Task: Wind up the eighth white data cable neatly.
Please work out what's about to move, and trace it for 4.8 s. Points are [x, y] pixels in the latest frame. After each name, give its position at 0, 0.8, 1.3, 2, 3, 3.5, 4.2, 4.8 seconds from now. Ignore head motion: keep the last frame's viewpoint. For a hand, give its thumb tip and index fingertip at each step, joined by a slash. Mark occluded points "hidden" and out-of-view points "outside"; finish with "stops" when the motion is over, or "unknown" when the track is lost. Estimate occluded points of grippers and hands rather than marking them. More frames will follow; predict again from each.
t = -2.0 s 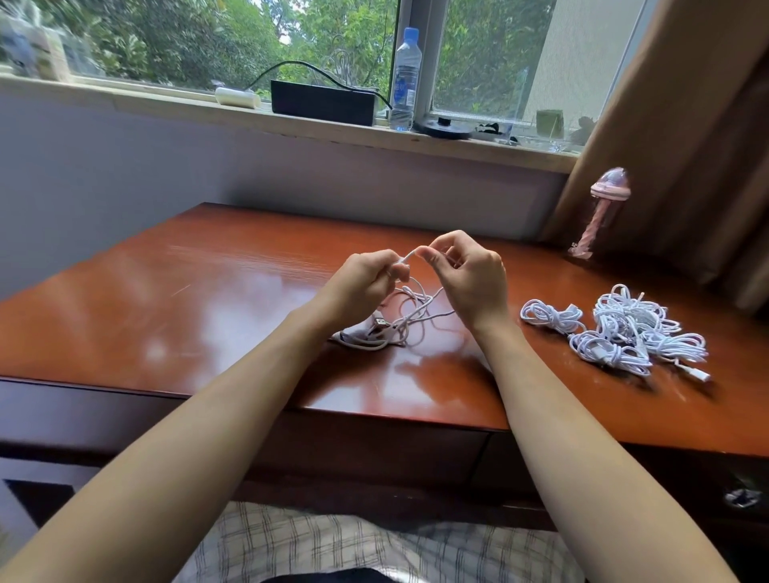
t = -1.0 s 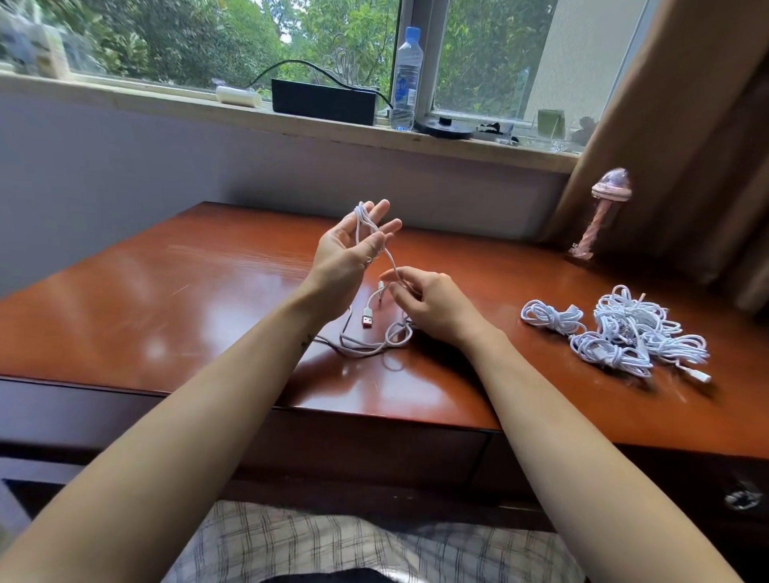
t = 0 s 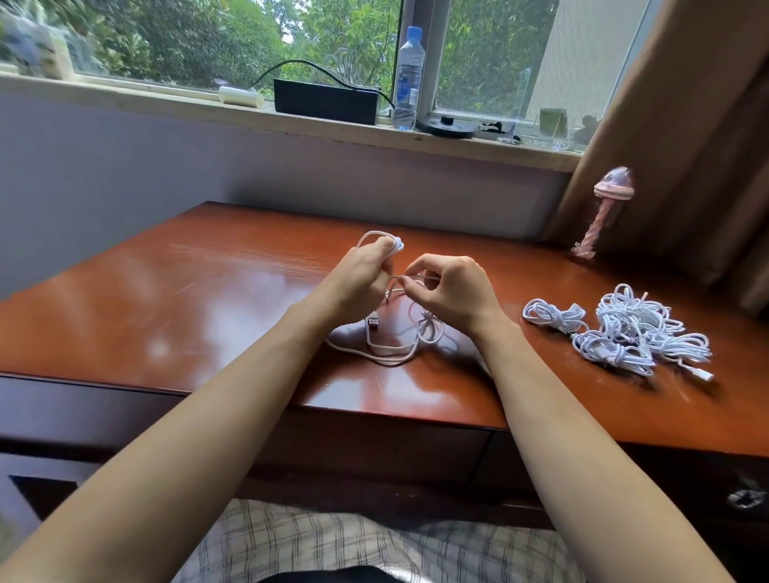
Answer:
white data cable: [390, 250] [400, 261] [390, 241] [362, 231] [392, 258] [379, 260] [376, 246] [402, 250]
left hand: [380, 270]/[396, 265] [393, 261]/[395, 274] [383, 220]/[404, 222] [366, 222]/[370, 209] [391, 273]/[384, 273] [375, 262]/[365, 277] [372, 236]/[375, 257] [397, 237]/[403, 256]
right hand: [401, 281]/[409, 279] [409, 254]/[421, 255] [403, 271]/[398, 266] [390, 299]/[392, 306] [414, 276]/[422, 280] [429, 259]/[434, 264] [428, 258]/[424, 251] [433, 237]/[434, 250]

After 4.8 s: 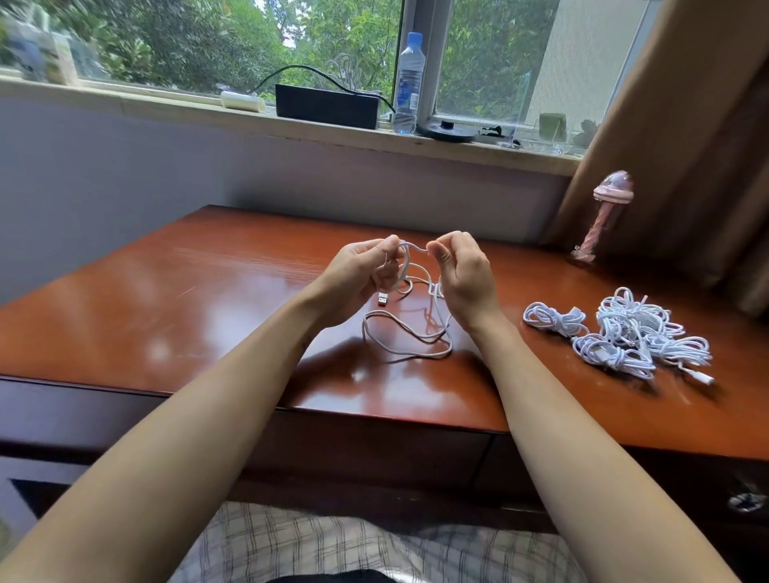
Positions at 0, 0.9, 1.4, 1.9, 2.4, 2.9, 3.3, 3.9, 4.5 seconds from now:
white data cable: [402, 254] [372, 228] [349, 221] [348, 215] [367, 250] [366, 253] [373, 256] [380, 260] [372, 249]
left hand: [398, 241]/[404, 259] [389, 248]/[385, 217] [361, 241]/[349, 205] [345, 251]/[356, 207] [362, 258]/[362, 253] [368, 261]/[356, 267] [374, 264]/[365, 269] [377, 275]/[374, 276] [374, 255]/[373, 268]
right hand: [434, 241]/[435, 254] [400, 282]/[386, 269] [397, 294]/[380, 290] [407, 282]/[402, 287] [433, 265]/[431, 259] [440, 259]/[428, 254] [426, 259]/[424, 249] [452, 241]/[444, 244] [495, 250]/[495, 251]

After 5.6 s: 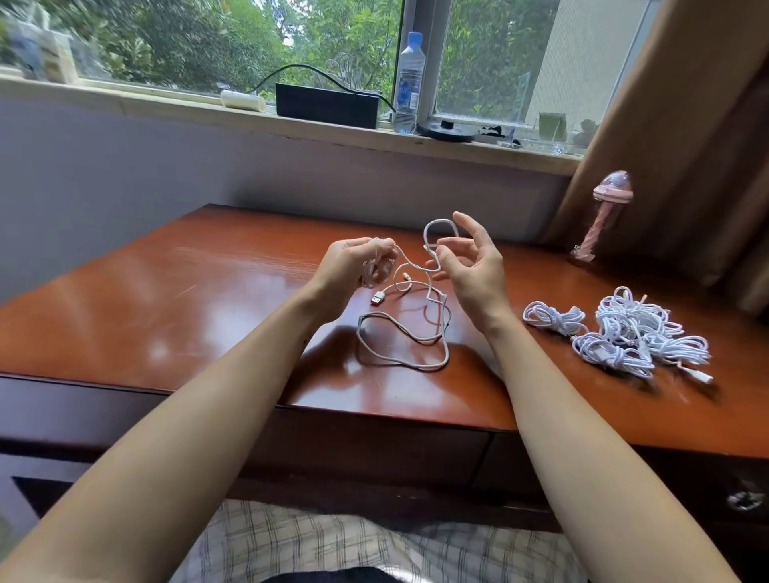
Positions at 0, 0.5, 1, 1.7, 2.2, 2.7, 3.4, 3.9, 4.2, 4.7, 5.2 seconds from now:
white data cable: [383, 261] [380, 259] [388, 252] [383, 241] [391, 257] [377, 259] [372, 256] [373, 253] [381, 256] [393, 261] [377, 260]
left hand: [391, 248]/[397, 257] [387, 232]/[398, 244] [388, 224]/[402, 230] [379, 262]/[395, 243] [388, 279]/[391, 275] [376, 269]/[375, 277] [370, 265]/[369, 271] [363, 264]/[366, 271] [374, 264]/[372, 268] [380, 276]/[383, 276] [374, 270]/[373, 277]
right hand: [441, 250]/[454, 218] [422, 254]/[418, 251] [416, 251]/[413, 249] [404, 297]/[386, 284] [413, 272]/[406, 263] [449, 251]/[438, 242] [437, 247]/[427, 243] [441, 245]/[427, 252] [422, 271]/[423, 245] [440, 252]/[432, 246] [460, 258]/[444, 251]

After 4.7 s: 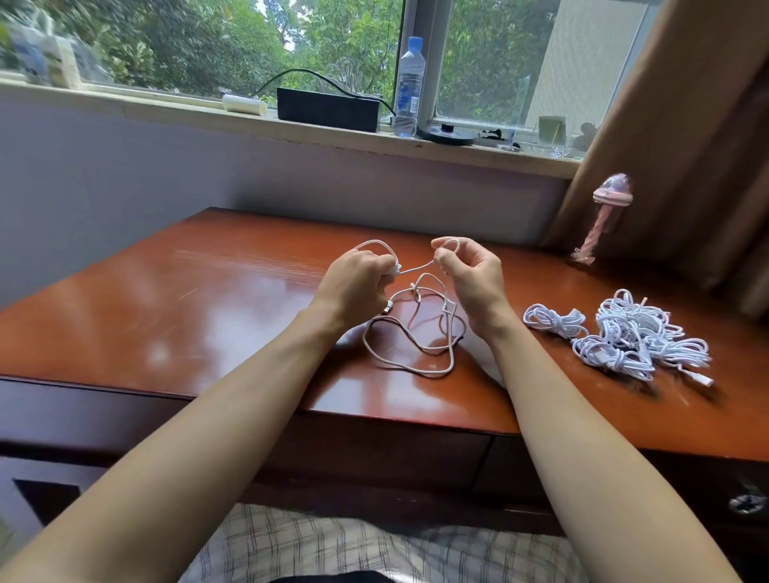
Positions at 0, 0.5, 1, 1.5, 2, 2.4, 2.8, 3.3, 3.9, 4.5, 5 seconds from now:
left hand: [380, 279]/[383, 279] [375, 274]/[373, 280] [384, 276]/[386, 285] [386, 286]/[392, 288] [391, 294]/[394, 298] [397, 283]/[386, 264] [402, 273]/[405, 257] [391, 271]/[405, 250] [393, 272]/[398, 281] [386, 258]/[398, 268] [395, 267]/[404, 279]
right hand: [440, 255]/[432, 249] [460, 261]/[444, 254] [414, 280]/[397, 254] [401, 288]/[389, 259] [412, 288]/[406, 275] [408, 283]/[403, 273] [410, 270]/[410, 270] [415, 262]/[408, 263] [413, 265]/[412, 264] [429, 255]/[421, 256] [440, 248]/[435, 249]

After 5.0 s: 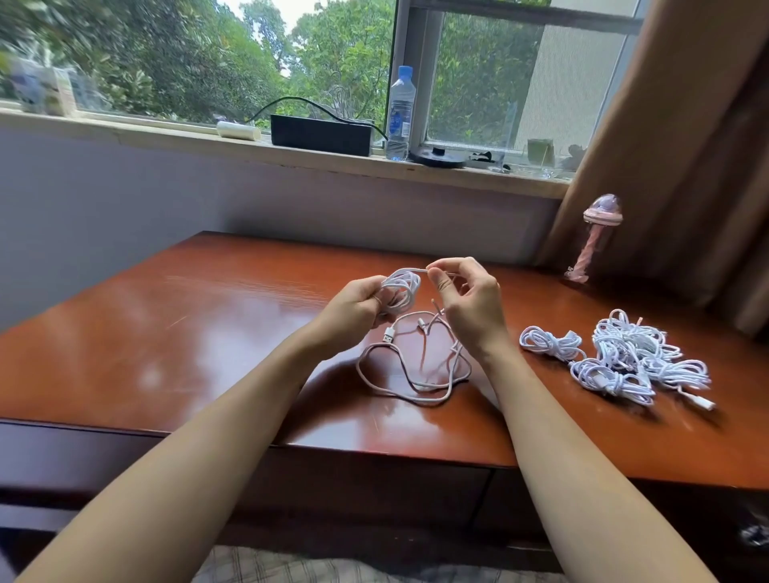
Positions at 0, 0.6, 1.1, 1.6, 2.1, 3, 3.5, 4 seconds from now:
white data cable: [400, 288] [384, 273] [374, 279] [381, 277] [389, 296] [403, 315] [408, 303] [404, 285]
left hand: [389, 292]/[398, 305] [372, 275]/[383, 286] [358, 276]/[366, 294] [357, 287]/[364, 283] [367, 298]/[375, 294] [384, 307]/[392, 313] [382, 302]/[403, 304] [385, 289]/[396, 302]
right hand: [433, 272]/[429, 273] [406, 293]/[406, 291] [392, 311]/[390, 310] [393, 302]/[388, 299] [388, 306]/[407, 302] [416, 292]/[414, 291] [433, 298]/[408, 288] [421, 297]/[411, 301]

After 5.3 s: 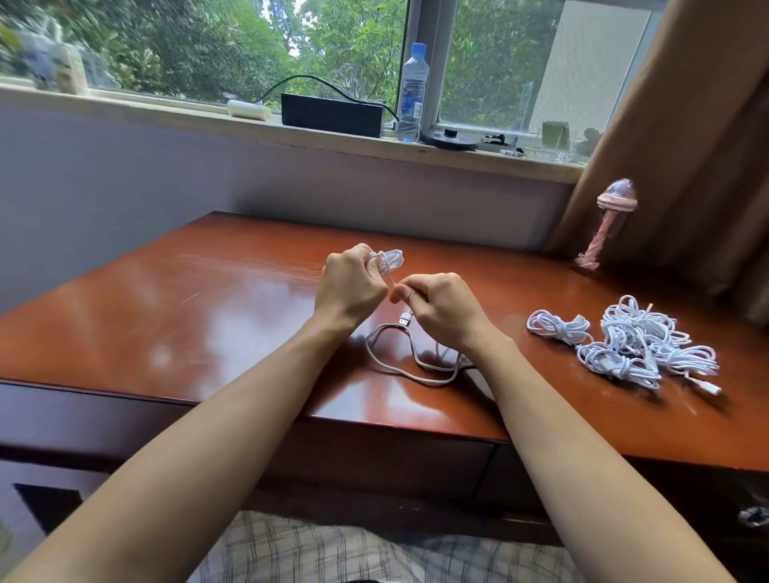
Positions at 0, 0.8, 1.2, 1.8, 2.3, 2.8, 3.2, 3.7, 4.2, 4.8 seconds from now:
white data cable: [386, 261] [396, 277] [407, 292] [422, 280] [428, 272] [415, 264] [400, 252] [393, 257] [403, 258] [403, 256]
left hand: [372, 257]/[374, 270] [387, 273]/[391, 280] [390, 286]/[396, 288] [403, 273]/[409, 275] [413, 271]/[417, 259] [415, 271]/[410, 260] [403, 258]/[403, 254] [395, 261]/[394, 263] [409, 265]/[401, 266] [404, 260]/[401, 266]
right hand: [399, 288]/[394, 300] [407, 272]/[416, 276] [406, 277]/[411, 278] [425, 268]/[418, 270] [426, 266]/[423, 269] [425, 264]/[417, 267] [417, 266]/[417, 263] [417, 289]/[403, 275] [422, 263]/[424, 267] [424, 269]/[425, 266]

